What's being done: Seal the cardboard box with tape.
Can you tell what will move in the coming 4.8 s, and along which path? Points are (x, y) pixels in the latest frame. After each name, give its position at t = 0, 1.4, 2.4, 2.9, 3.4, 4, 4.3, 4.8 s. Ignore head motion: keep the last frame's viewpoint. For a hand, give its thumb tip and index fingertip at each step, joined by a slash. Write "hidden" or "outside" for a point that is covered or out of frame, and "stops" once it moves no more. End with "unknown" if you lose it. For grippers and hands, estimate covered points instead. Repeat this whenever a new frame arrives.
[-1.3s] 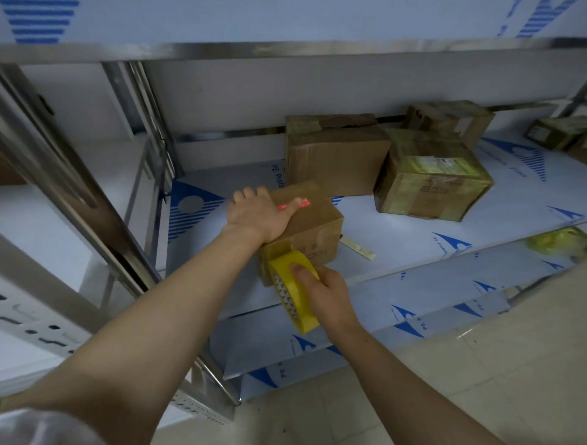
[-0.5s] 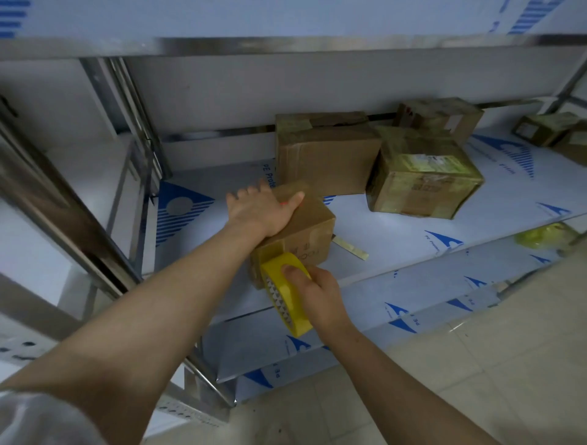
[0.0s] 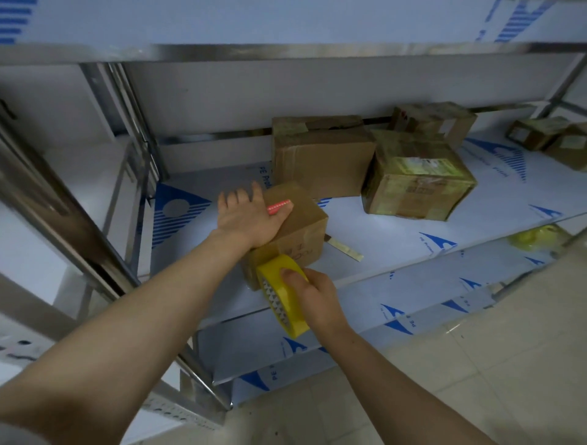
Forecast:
small cardboard box with red label: (290, 229) (282, 251) (293, 231) (291, 231) (276, 226) stops
yellow tape roll: (284, 295) (250, 200) (282, 292) (285, 291) (276, 285) (275, 284) stops
utility knife: (344, 248) (344, 248) (344, 248) (344, 248) (344, 248) (336, 243) (348, 247) (262, 200)
left hand: (291, 202)/(254, 180) (229, 207)/(241, 212) (267, 179)/(256, 198) (261, 183)/(249, 192) (273, 231)/(255, 249) (273, 233)/(273, 245) (270, 228)/(269, 240) (270, 236)/(278, 243)
right hand: (281, 268)/(277, 283) (235, 165)/(240, 192) (277, 258)/(274, 264) (276, 258)/(273, 268) (275, 252)/(265, 261) (347, 249)/(346, 243) (363, 252)/(363, 249) (253, 210)/(249, 211)

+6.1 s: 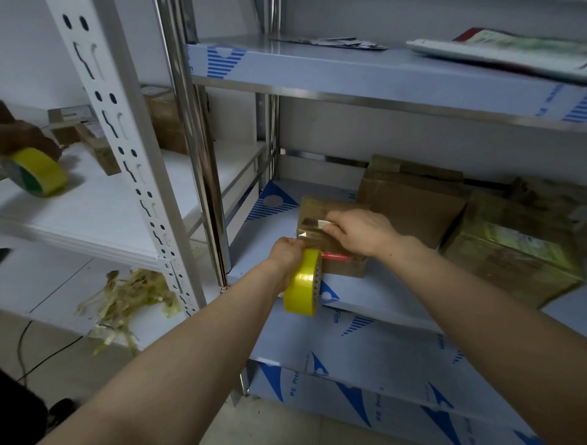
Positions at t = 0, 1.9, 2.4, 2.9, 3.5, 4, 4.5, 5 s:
yellow tape roll: (303, 281) hidden hidden (276, 287) (271, 280) (324, 289) (390, 301) (424, 304)
utility knife: (318, 224) hidden (377, 282) stops
right hand: (322, 222)/(326, 223) (296, 234)/(301, 210) (319, 244)/(303, 211) (296, 234)/(297, 227) (310, 221)/(302, 213) (343, 248)/(340, 247) (415, 266)/(411, 257) (446, 267)/(443, 267)

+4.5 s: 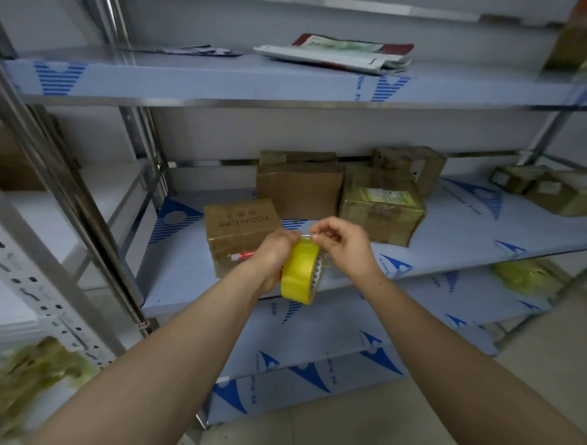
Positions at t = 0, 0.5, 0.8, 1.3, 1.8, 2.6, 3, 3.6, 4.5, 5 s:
small cardboard box with red label: (242, 235) (242, 235) (242, 235) (242, 235) (242, 235) (244, 233) (234, 210) (277, 215) (544, 251) outside
yellow tape roll: (302, 272) (325, 265) (338, 263) (360, 248) (364, 249) (359, 248) stops
left hand: (300, 233)/(305, 237) (328, 244)/(317, 223) (347, 231)/(347, 232) (355, 219)/(363, 222) (322, 208)/(318, 207) (210, 227)/(217, 236) (184, 200)/(204, 207) (250, 198)/(231, 193) (512, 230)/(514, 236) (582, 231)/(579, 223)
right hand: (314, 237)/(308, 230) (336, 230)/(335, 231) (351, 227)/(353, 230) (363, 249)/(369, 240) (369, 261)/(358, 243) (264, 217)/(265, 225) (265, 233)/(280, 203) (303, 221)/(305, 214) (583, 270)/(573, 260) outside

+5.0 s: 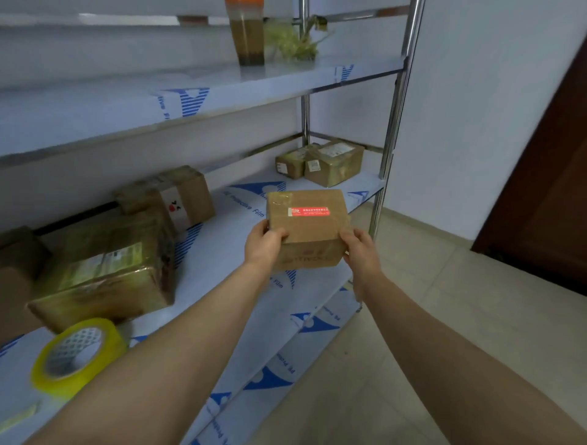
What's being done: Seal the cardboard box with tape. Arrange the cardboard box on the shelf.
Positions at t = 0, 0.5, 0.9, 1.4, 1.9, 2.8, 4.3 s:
small cardboard box with red label: (308, 228) (293, 191) (284, 175) (286, 166) (282, 163) (276, 159) hidden
left hand: (284, 231)/(284, 221) (278, 187)/(277, 186) (272, 177)/(267, 177) (280, 169)/(274, 171) (278, 164)/(273, 164) (273, 168)/(261, 165) (162, 277)/(125, 267)
right hand: (341, 230)/(340, 229) (321, 185)/(325, 187) (304, 172)/(304, 177) (300, 169)/(299, 168) (291, 164)/(290, 162) (293, 165)/(279, 148) (169, 260)/(154, 259)

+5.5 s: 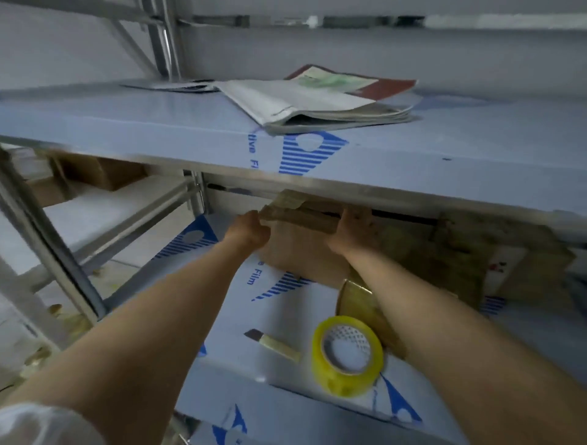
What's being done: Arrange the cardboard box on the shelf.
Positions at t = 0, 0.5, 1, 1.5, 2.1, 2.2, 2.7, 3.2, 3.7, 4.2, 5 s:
larger cardboard box with torn seam: (305, 239) (286, 237) (211, 265) (140, 359) (90, 366) (96, 358) (97, 346) (110, 379) (83, 363) (96, 358) (90, 348)
left hand: (264, 224)/(259, 211) (257, 217)/(246, 206) (171, 234)/(164, 250) (81, 346)/(85, 298) (35, 272)/(68, 302) (47, 276)/(79, 284) (35, 316)/(88, 264) (51, 339)/(94, 299) (25, 344)/(95, 312) (69, 299)/(79, 316) (53, 296)/(89, 311)
right hand: (328, 238)/(352, 209) (314, 253)/(324, 237) (253, 273)/(275, 252) (227, 386)/(235, 389) (189, 385)/(208, 366) (193, 388)/(201, 370) outside/(177, 424) outside/(197, 423) (167, 433)/(207, 392) (169, 380)/(219, 354) (183, 309)/(205, 310)

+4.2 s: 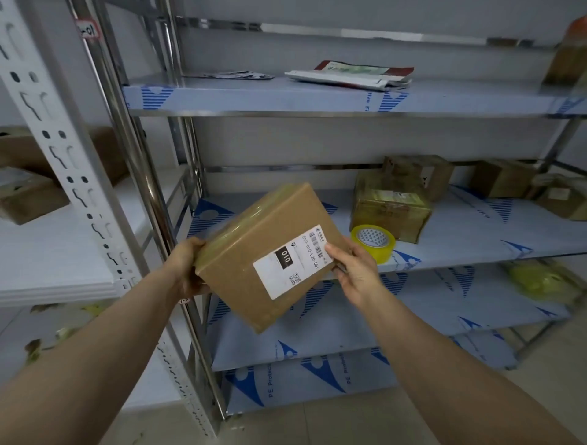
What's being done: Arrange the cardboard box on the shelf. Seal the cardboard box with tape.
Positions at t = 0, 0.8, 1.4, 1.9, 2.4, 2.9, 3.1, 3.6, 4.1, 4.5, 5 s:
yellow tape roll: (372, 243) (372, 243) (372, 243) (372, 243) (372, 243) (372, 243) (372, 243) (371, 242) (364, 233) (332, 220) (330, 207)
larger cardboard box with torn seam: (271, 256) (269, 247) (258, 222) (257, 234) (251, 232) (262, 228) (264, 228) (273, 224) (276, 225) (257, 223) (255, 212)
left hand: (205, 244)/(217, 253) (214, 232)/(224, 248) (209, 250)/(231, 267) (217, 245)/(235, 262) (248, 216)/(251, 229) (251, 208)/(237, 212) (249, 199)/(226, 196) (298, 229)/(277, 201) (313, 225)/(276, 209) (290, 222)/(278, 189) (311, 189)/(320, 191)
right hand: (324, 249)/(333, 238) (330, 201)/(328, 207) (296, 217)/(300, 204) (275, 224)/(276, 224) (263, 211)/(272, 210) (275, 209)/(286, 205) (293, 205)/(294, 211) (357, 254)/(362, 236) (359, 245)/(361, 230) (335, 239)/(335, 225) (333, 227)/(335, 213)

